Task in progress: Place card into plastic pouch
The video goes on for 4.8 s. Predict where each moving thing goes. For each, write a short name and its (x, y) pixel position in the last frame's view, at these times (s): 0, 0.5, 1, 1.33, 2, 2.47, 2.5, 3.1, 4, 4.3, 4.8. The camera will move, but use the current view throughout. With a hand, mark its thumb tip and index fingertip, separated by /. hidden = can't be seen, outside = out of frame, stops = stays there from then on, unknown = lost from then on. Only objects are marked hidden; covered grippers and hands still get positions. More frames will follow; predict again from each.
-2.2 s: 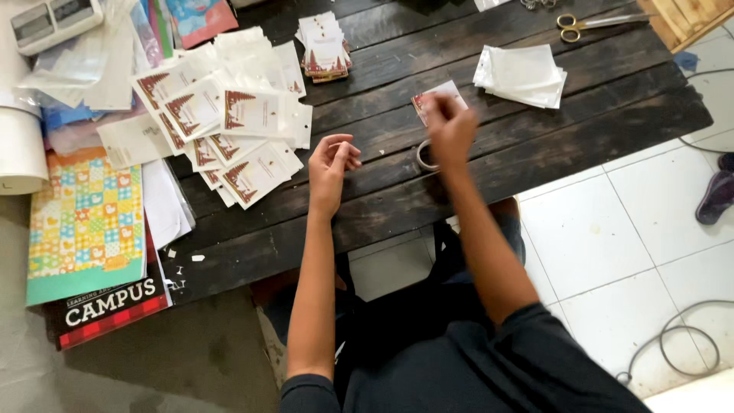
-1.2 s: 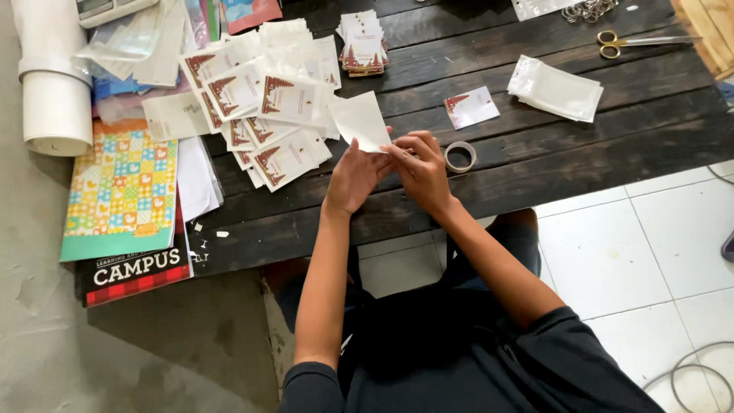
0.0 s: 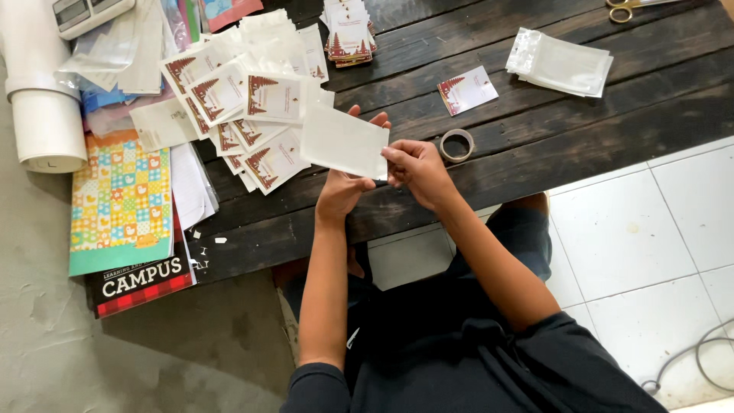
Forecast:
clear plastic pouch with white back: (345, 143) (340, 131) (331, 122) (330, 127) (334, 129) (309, 128) (309, 127) (294, 136) (320, 153) stops
white card with red tree print: (468, 91) (468, 91) (468, 91) (468, 91) (468, 91) (468, 91) (468, 91) (468, 92) (387, 147) (390, 141) (392, 140)
left hand: (378, 188)/(352, 108) (366, 180)/(365, 116) (345, 166)/(366, 118) (355, 165)/(367, 123) (363, 163)/(366, 129) (326, 153)/(340, 125) (326, 153)/(341, 124) (302, 158)/(320, 123) (357, 181)/(332, 130) (360, 179)/(334, 129) (363, 171)/(335, 119)
right hand: (386, 150)/(384, 155) (384, 148)/(380, 160) (386, 143)/(371, 149) (365, 158)/(345, 139) (383, 137)/(342, 130) (470, 91)/(494, 66) (471, 90)/(506, 60) (470, 99)/(499, 82) (397, 143)/(403, 143) (400, 137)/(409, 142) (402, 135)/(411, 142)

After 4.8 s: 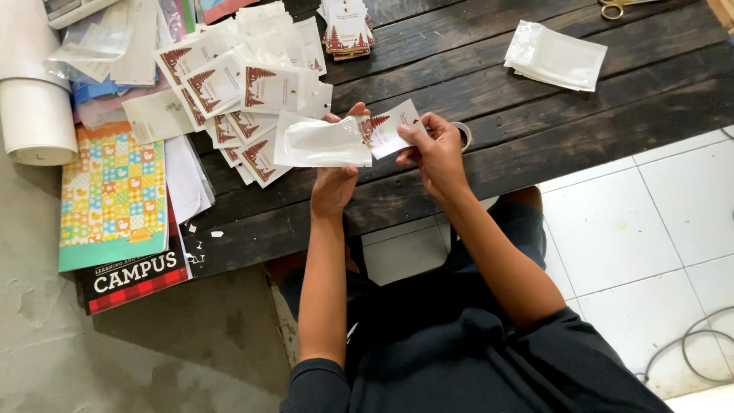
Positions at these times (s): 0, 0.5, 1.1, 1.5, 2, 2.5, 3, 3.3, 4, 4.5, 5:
clear plastic pouch with white back: (323, 141) (324, 140) (326, 142) (326, 139) (327, 142) (331, 141) (340, 140) (342, 144) (344, 142) (352, 132) (367, 122)
white card with red tree print: (392, 128) (392, 129) (392, 130) (386, 142) (366, 148) (343, 146) (345, 144) (345, 146) (335, 134) (341, 126) (357, 114)
left hand: (362, 161)/(334, 109) (359, 170)/(337, 118) (356, 171)/(338, 120) (363, 174)/(340, 109) (359, 181)/(350, 111) (349, 191)/(361, 118) (366, 188)/(379, 126) (339, 180)/(363, 113) (348, 169)/(368, 119) (372, 148)/(380, 148) (381, 139)/(376, 147)
right hand: (401, 126)/(410, 133) (402, 125)/(409, 137) (407, 126)/(409, 140) (393, 141)/(400, 150) (395, 151)/(386, 159) (375, 166)/(380, 172) (367, 156)/(375, 167) (367, 162)/(371, 167) (370, 160)/(366, 167) (367, 157)/(368, 163) (380, 151)/(378, 155)

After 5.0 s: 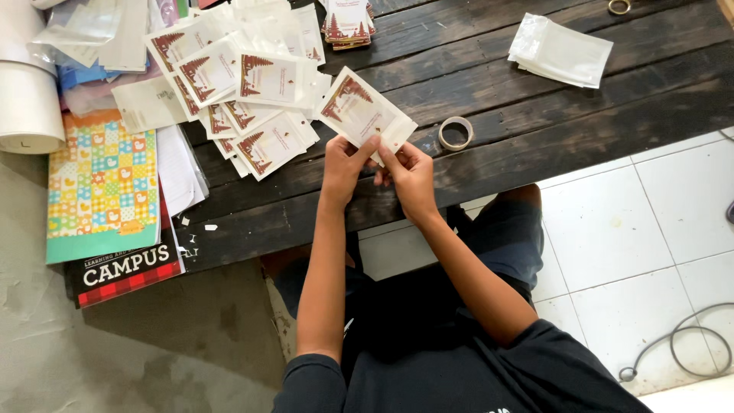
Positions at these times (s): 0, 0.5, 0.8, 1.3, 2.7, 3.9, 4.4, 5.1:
clear plastic pouch with white back: (367, 116) (253, 56) (246, 65) stops
white card with red tree print: (357, 108) (243, 61) (242, 70) stops
clear plastic pouch with white back: (561, 49) (561, 49) (561, 49) (563, 51) (331, 109) (310, 124) (314, 127) (346, 121)
left hand: (381, 134)/(375, 143) (278, 65)/(277, 60) (293, 70)/(302, 61) (354, 114)/(354, 127) (331, 127)/(347, 106) (334, 155)/(331, 100) (340, 162)/(326, 101) (294, 125)/(274, 104)
right hand: (379, 147)/(377, 151) (371, 159)/(366, 169) (371, 160)/(367, 169) (518, 59)/(549, 27) (379, 140)/(358, 121) (364, 134)/(359, 155) (357, 148)/(353, 151) (375, 123)/(382, 138)

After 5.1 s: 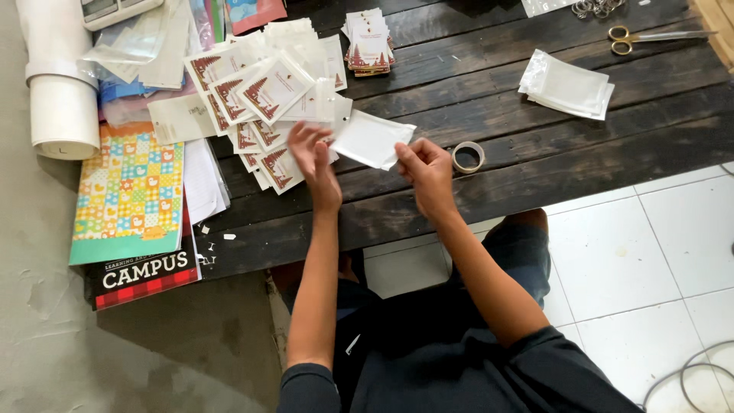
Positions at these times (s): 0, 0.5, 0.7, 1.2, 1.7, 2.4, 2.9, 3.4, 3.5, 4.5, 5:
clear plastic pouch with white back: (373, 140) (402, 151) (397, 154) (402, 153) (380, 145) (376, 139) (388, 137) (381, 155) (377, 158) (323, 157) (321, 161)
left hand: (323, 141)/(304, 122) (402, 177)/(396, 171) (392, 177)/(387, 177) (392, 167)/(388, 176) (389, 167)/(380, 180) (378, 164)/(376, 172) (414, 176)/(408, 182) (410, 190)/(403, 144) (412, 192)/(401, 139) (340, 161)/(341, 136) (339, 165)/(342, 144)
right hand: (398, 143)/(403, 158) (388, 168)/(396, 184) (388, 169)/(393, 183) (397, 168)/(400, 175) (396, 165)/(399, 171) (395, 169)/(405, 167) (398, 159)/(400, 167) (388, 145)/(386, 156) (382, 148)/(381, 158) (395, 115)/(393, 127) (352, 66)/(371, 21)

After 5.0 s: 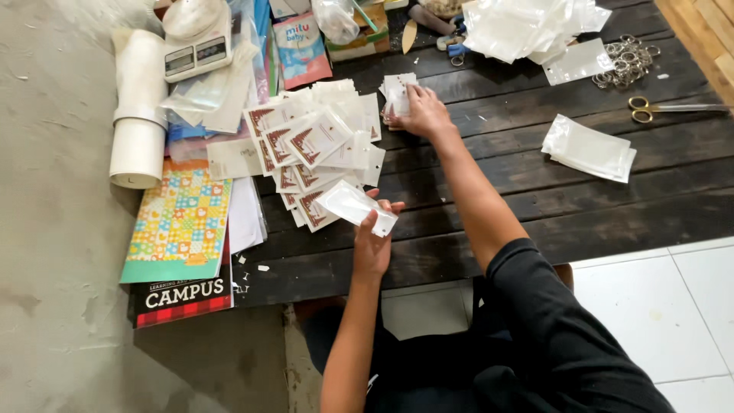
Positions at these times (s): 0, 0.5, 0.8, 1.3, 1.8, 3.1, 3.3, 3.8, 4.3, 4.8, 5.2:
clear plastic pouch with white back: (357, 208) (354, 207) (352, 207) (347, 211) (366, 216) (373, 218) (377, 219) (372, 220) (372, 215) (368, 209) (374, 205)
white card with red tree print: (400, 104) (418, 123) (439, 119) (436, 208) (433, 227) (421, 227) (422, 226) (392, 228) (380, 224) (375, 216) (371, 199)
stack of white cards with red tree print: (399, 110) (409, 129) (417, 125) stops
left hand: (373, 212)/(376, 193) (366, 211)/(373, 192) (362, 214)/(370, 192) (359, 230)/(358, 185) (400, 257)/(384, 193) (409, 254)/(388, 195) (415, 257)/(390, 195) (405, 262)/(400, 198) (349, 219)/(399, 205) (366, 207)/(403, 194) (390, 218)/(411, 204)
right hand: (387, 121)/(408, 84) (428, 120)/(439, 114) (450, 106)/(457, 109) (452, 199)/(452, 193) (445, 219)/(446, 214) (438, 222)/(442, 220) (439, 221)/(442, 222) (415, 239)/(418, 236) (395, 248)/(411, 245) (388, 238)/(407, 228) (383, 228)/(408, 224)

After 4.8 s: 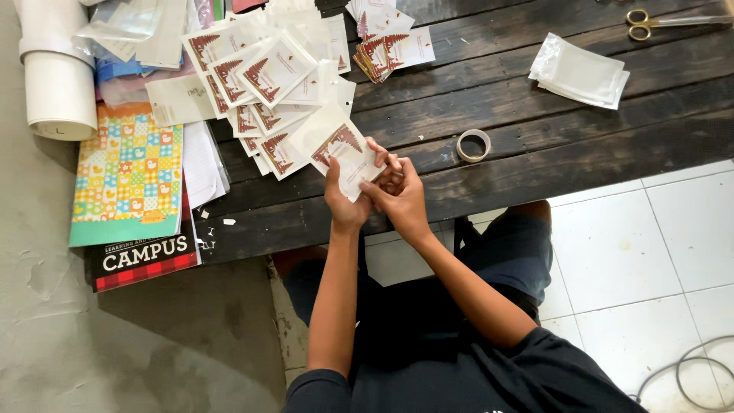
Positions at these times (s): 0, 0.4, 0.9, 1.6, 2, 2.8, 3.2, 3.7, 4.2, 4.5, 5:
clear plastic pouch with white back: (339, 153) (345, 147) (349, 145) (300, 95) (269, 81) stops
white card with red tree print: (346, 158) (341, 139) (341, 135) (291, 96) (260, 88) stops
clear plastic pouch with white back: (578, 69) (578, 69) (578, 69) (578, 69) (578, 69) (580, 67) (582, 66) (376, 111) (368, 106) (373, 102) (383, 131)
left hand: (335, 149)/(376, 132) (363, 160)/(386, 142) (364, 160)/(376, 127) (324, 116)/(322, 117) (355, 104)/(360, 104) (371, 121)/(376, 122) (371, 122)/(374, 123) (379, 130)/(384, 128) (382, 124)/(374, 130) (369, 126)/(368, 131) (376, 133)/(376, 147)
right hand: (363, 183)/(383, 171) (357, 172)/(384, 167) (377, 164)/(373, 161) (388, 162)/(385, 165) (388, 160)/(384, 167) (556, 66)/(560, 64) (553, 78)/(557, 78) (404, 116)/(407, 107) (386, 135)/(388, 141) (384, 135)/(386, 129) (373, 144)/(379, 133)

